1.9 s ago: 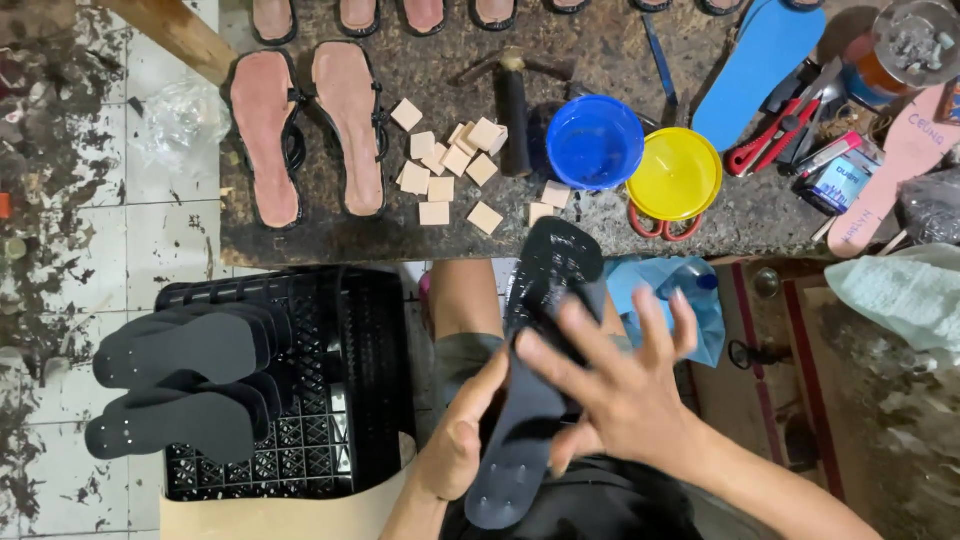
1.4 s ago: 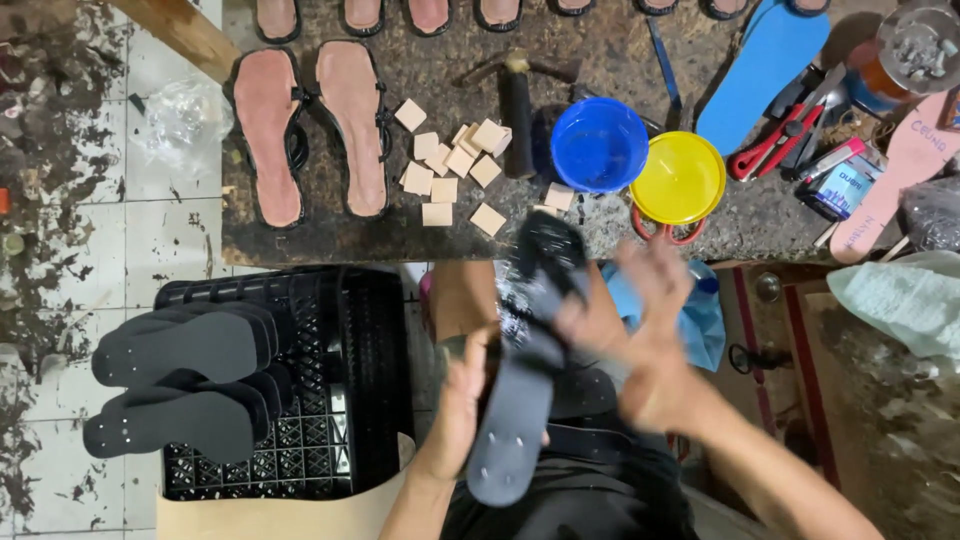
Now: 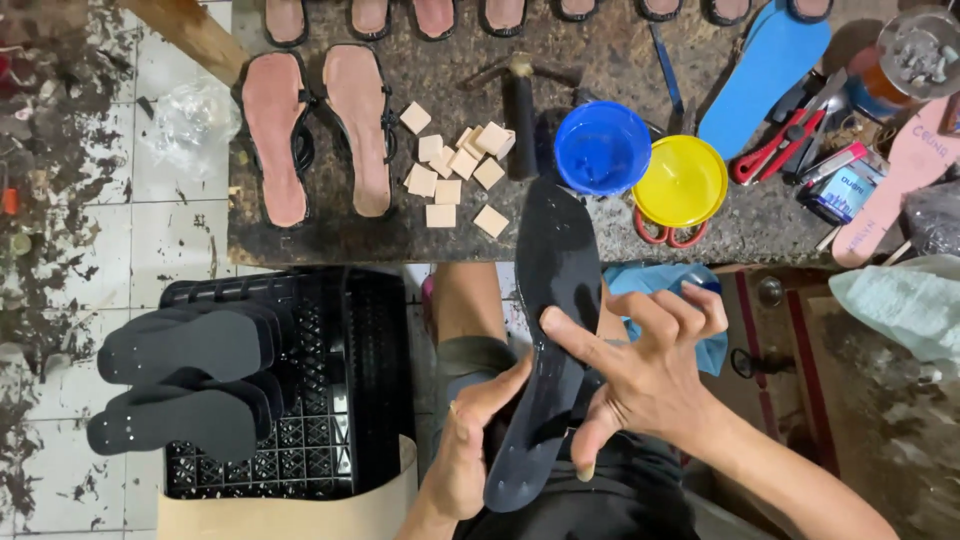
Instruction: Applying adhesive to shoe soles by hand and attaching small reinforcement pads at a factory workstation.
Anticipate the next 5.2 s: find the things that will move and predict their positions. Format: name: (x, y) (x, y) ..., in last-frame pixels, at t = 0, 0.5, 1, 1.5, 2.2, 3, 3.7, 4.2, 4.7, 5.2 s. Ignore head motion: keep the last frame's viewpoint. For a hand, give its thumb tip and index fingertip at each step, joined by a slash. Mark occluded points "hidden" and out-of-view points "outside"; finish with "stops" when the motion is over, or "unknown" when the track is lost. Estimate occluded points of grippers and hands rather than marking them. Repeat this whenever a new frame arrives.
black shoe sole: (552, 345) (548, 313) (544, 308) (539, 298) (547, 298) (551, 313) (533, 295) (549, 311) (447, 354) (493, 374)
left hand: (469, 410)/(547, 346) (434, 392)/(529, 319) (424, 400)/(525, 321) (409, 395)/(518, 304) (402, 349)/(521, 278) (410, 312)/(534, 275) (390, 329)/(512, 277) (383, 352)/(510, 310) (380, 340)/(352, 286) (454, 303)/(518, 292)
right hand: (577, 482)/(551, 310) (553, 529)/(522, 411) (557, 502)/(539, 351) (549, 533)/(522, 444) (589, 514)/(527, 413) (578, 501)/(528, 400) (537, 535)/(525, 390) (597, 301)/(659, 207) (583, 216)/(596, 157) (626, 194)/(600, 212)

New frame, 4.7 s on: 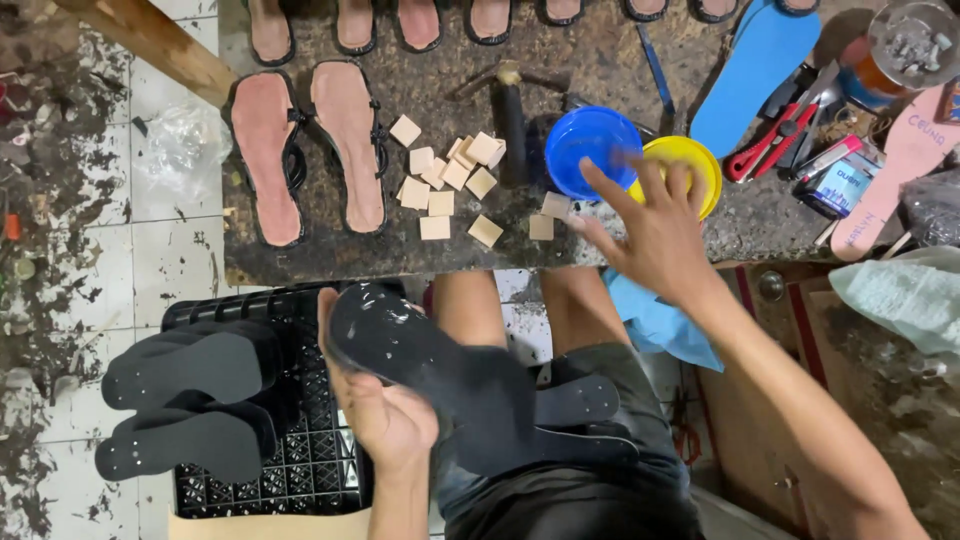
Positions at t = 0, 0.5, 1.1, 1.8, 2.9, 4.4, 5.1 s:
black shoe sole: (441, 375) (489, 393) (527, 414) (529, 419) (436, 402) (465, 297) (483, 358)
small beige square pad: hidden hidden hidden hidden hidden (520, 230) (515, 298)
left hand: (372, 366)/(344, 310) (446, 322)/(511, 308) (494, 355)/(512, 387) (499, 354)/(530, 353) (393, 343)/(420, 320) (425, 244)/(453, 238) (477, 287)/(508, 305)
right hand: (573, 228)/(583, 168) (615, 204)/(591, 222) (544, 463)/(525, 331) (569, 432)/(542, 312) (480, 245)/(465, 191) (534, 238)/(550, 170) (532, 300)/(540, 213)

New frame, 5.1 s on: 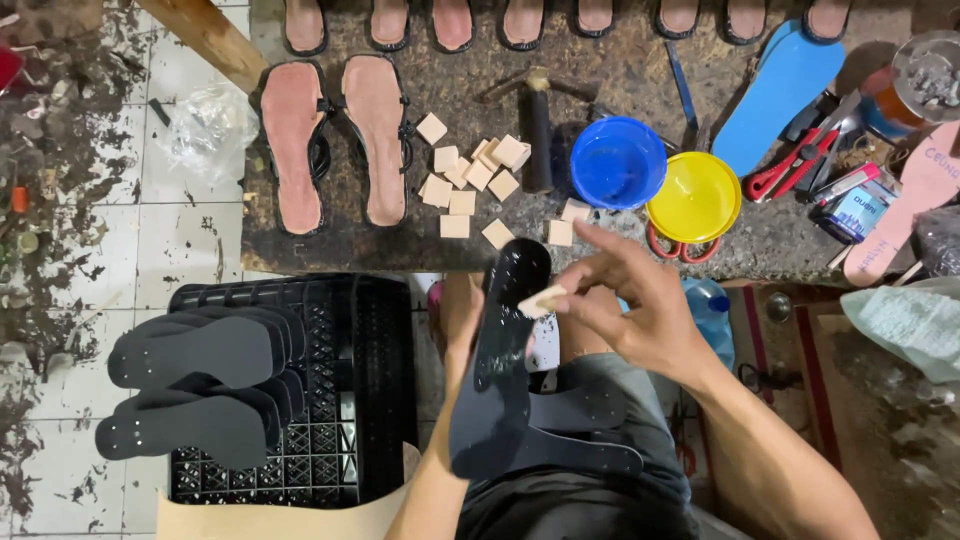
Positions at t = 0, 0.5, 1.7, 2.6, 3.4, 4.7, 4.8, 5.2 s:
black shoe sole: (498, 360) (519, 414) (517, 400) (511, 398) (512, 350) (545, 353) (543, 344) (525, 330)
small beige square pad: (542, 301) (552, 338) (541, 316) (537, 315) (525, 257) (575, 253) (572, 243) (537, 225)
left hand: (497, 289)/(525, 309) (502, 343)/(543, 333) (501, 330)/(540, 310) (485, 329)/(532, 312) (483, 323)/(521, 288) (519, 324)/(559, 298) (513, 324)/(539, 265) (492, 298)/(556, 256)
right hand: (556, 304)/(572, 218) (551, 334)/(568, 242) (633, 322)/(589, 287) (564, 335)/(552, 273) (630, 356)/(574, 309) (552, 505)/(525, 371) (553, 516)/(510, 403) outside/(510, 421)

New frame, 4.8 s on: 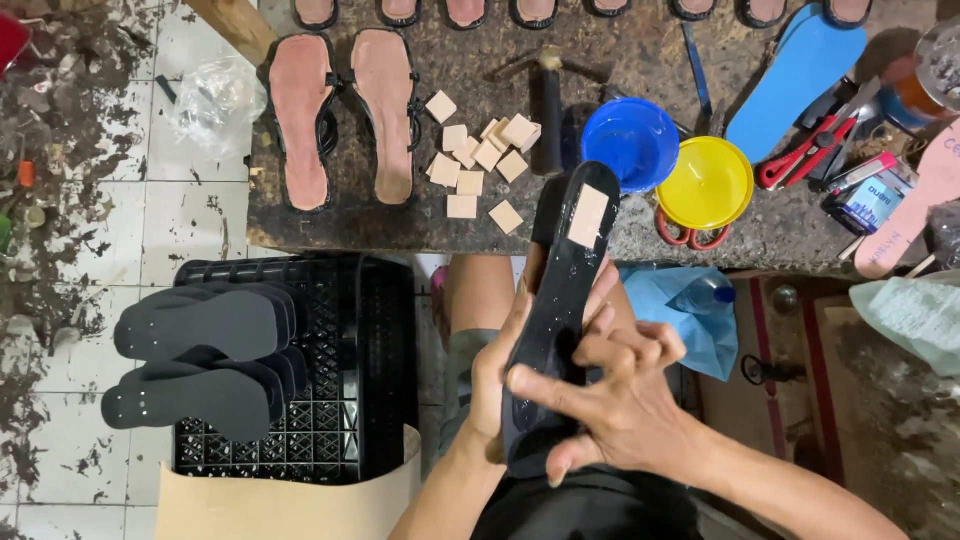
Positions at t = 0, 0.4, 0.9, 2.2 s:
black shoe sole: (555, 318) (537, 304) (537, 299) (530, 284)
small beige square pad: (588, 216) (552, 197) (550, 190) (556, 180)
left hand: (525, 296)/(552, 239) (505, 270)/(570, 230) (503, 263)/(547, 218) (490, 258)/(568, 231)
right hand: (560, 489)/(519, 378) (543, 531)/(519, 393) (542, 527)/(501, 387) (563, 471)/(514, 345)

